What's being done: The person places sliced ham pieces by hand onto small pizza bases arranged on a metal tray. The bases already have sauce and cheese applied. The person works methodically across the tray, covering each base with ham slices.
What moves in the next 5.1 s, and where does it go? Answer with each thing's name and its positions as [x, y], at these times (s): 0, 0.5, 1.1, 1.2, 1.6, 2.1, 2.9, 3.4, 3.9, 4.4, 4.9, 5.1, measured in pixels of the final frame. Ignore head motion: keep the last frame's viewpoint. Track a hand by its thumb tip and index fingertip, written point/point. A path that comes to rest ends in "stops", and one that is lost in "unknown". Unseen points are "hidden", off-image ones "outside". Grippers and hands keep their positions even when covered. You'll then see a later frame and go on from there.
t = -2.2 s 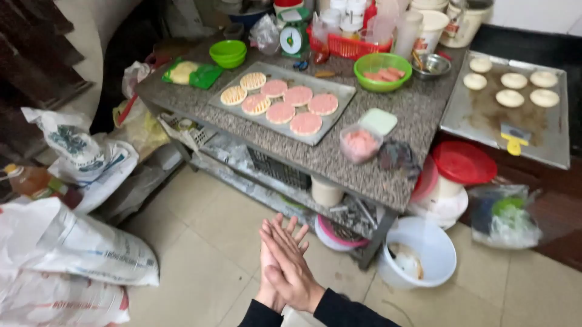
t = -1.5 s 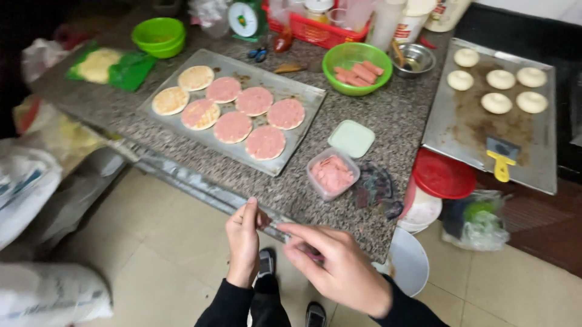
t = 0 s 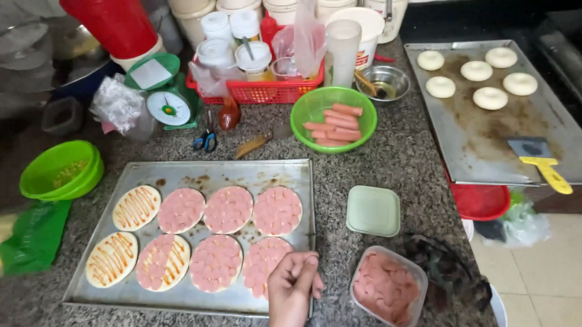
left hand: [314, 258]/[317, 258] [313, 258]/[317, 257] [301, 262]/[305, 260] [301, 263]/[303, 260] [296, 280]/[303, 287] [298, 315]/[305, 310] [298, 314]/[305, 307] [307, 311]/[313, 303] [304, 314]/[310, 306] [304, 317]/[309, 309] [307, 319]/[312, 312] [306, 320]/[312, 313]
right hand: [370, 39]/[356, 18] [383, 146]/[376, 119] outside outside [436, 271]/[430, 252] [402, 294]/[394, 277] [379, 288]/[378, 269] [418, 272]/[410, 263] [398, 296]/[396, 280] [398, 292]/[400, 282] [399, 294]/[389, 275] [404, 288]/[396, 275]

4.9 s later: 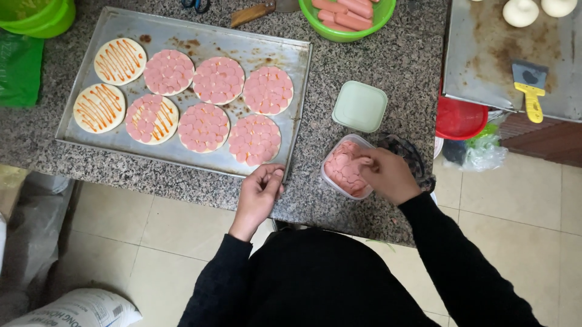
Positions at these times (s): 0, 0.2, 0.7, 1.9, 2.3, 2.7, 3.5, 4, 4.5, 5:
handful of pink ham slices: [363, 163] [361, 156] [354, 169] [352, 174] [314, 194] [246, 196] [172, 166] [164, 152] [139, 139] [147, 132]
left hand: [279, 173]/[284, 170] [278, 173]/[284, 170] [282, 174]/[288, 170] [320, 176]/[322, 167] [302, 191]/[302, 186] [211, 188]/[213, 185] [119, 160]/[127, 153] [122, 143]/[123, 142] [104, 123]/[107, 125] [114, 103]/[118, 108]
right hand: [360, 166]/[356, 153] [366, 164]/[363, 155] [352, 179]/[353, 156] [350, 154]/[342, 162] [308, 175]/[306, 182] [233, 184]/[228, 186] [153, 155]/[157, 162] [144, 145]/[154, 147] [126, 130]/[131, 137] [139, 117]/[144, 122]

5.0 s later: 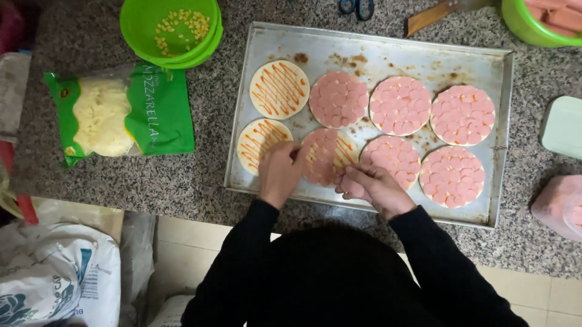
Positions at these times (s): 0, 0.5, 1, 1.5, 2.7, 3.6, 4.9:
handful of pink ham slices: [352, 184] [349, 175] [348, 168] [341, 173] [343, 169] [354, 173] [378, 172]
left hand: [307, 151]/[302, 153] [316, 147]/[309, 150] [323, 147]/[313, 149] [319, 155]/[315, 155] [336, 163]/[331, 161] [312, 166]/[306, 169] [350, 138]/[341, 141]
right hand: [345, 168]/[338, 169] [346, 172]/[341, 165] [347, 164]/[342, 160] [337, 169]/[333, 163] [345, 165]/[342, 160] [354, 161]/[351, 163] [370, 167]/[368, 159]

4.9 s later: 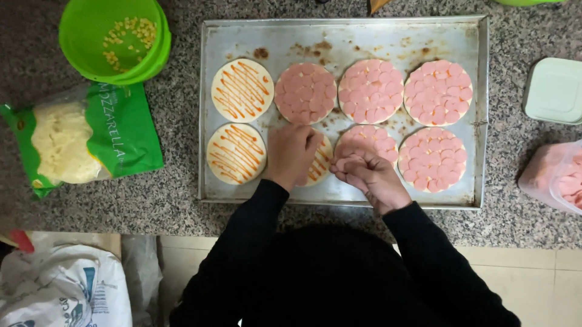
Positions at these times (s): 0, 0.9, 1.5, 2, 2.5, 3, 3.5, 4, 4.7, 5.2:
left hand: [319, 137]/[311, 141] [336, 160]/[339, 153] [326, 144]/[320, 145] [326, 141]/[315, 145] [323, 141]/[317, 141] [325, 145]/[321, 148] [345, 165]/[340, 161] [338, 155]/[334, 160] [330, 148]/[319, 156] [341, 160]/[334, 157]
right hand: [342, 165]/[340, 157] [344, 155]/[337, 153] [355, 154]/[349, 160] [353, 159]/[351, 157] [357, 152]/[354, 155] [358, 154]/[352, 153] [347, 155]/[344, 155] [344, 156]/[343, 158] [358, 154]/[357, 156] [351, 160]/[346, 161]

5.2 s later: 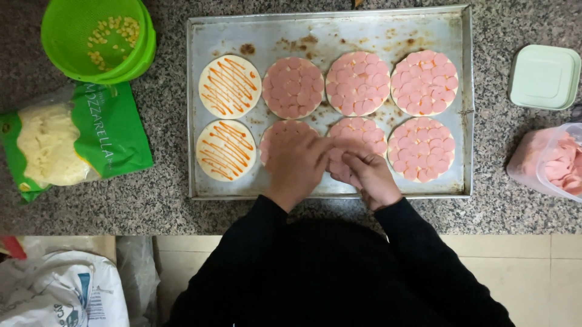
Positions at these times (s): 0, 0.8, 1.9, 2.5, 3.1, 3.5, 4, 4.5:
handful of pink ham slices: [341, 163] [338, 177] [350, 175] [350, 175] [331, 184] [340, 181] stops
left hand: [330, 152]/[323, 150] [325, 163]/[323, 163] [305, 158]/[298, 158] [315, 159]/[304, 171] [323, 170]/[315, 171] [307, 173]/[299, 174] [304, 168]/[295, 176] [330, 172]/[328, 167]
right hand: [340, 152]/[335, 153] [329, 155]/[331, 167] [347, 154]/[345, 157] [347, 159]/[347, 159] [325, 171]/[326, 173] [332, 167]/[334, 161] [334, 164]/[333, 160] [349, 154]/[339, 165]

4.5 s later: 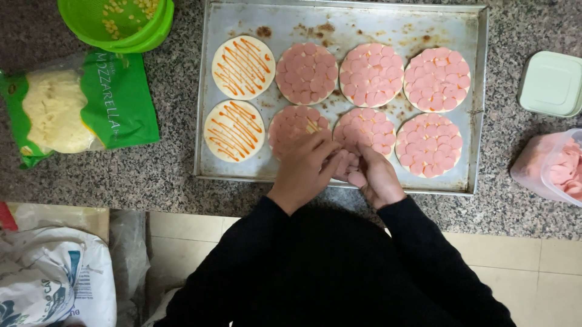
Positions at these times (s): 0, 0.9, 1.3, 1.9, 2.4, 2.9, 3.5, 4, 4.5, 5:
left hand: [341, 153]/[340, 150] [301, 146]/[295, 148] [308, 157]/[302, 160] [306, 151]/[299, 163] [331, 159]/[334, 153] [327, 149]/[317, 154] [313, 121]/[304, 132] [319, 122]/[308, 131] [339, 149]/[338, 151] [306, 138]/[301, 136]
right hand: [359, 141]/[347, 152] [343, 152]/[337, 150] [343, 154]/[340, 151] [338, 158]/[334, 147] [337, 152]/[337, 151] [340, 151]/[336, 146] [345, 147]/[343, 147] [351, 138]/[343, 143] [347, 141]/[338, 147] [344, 146]/[340, 145]

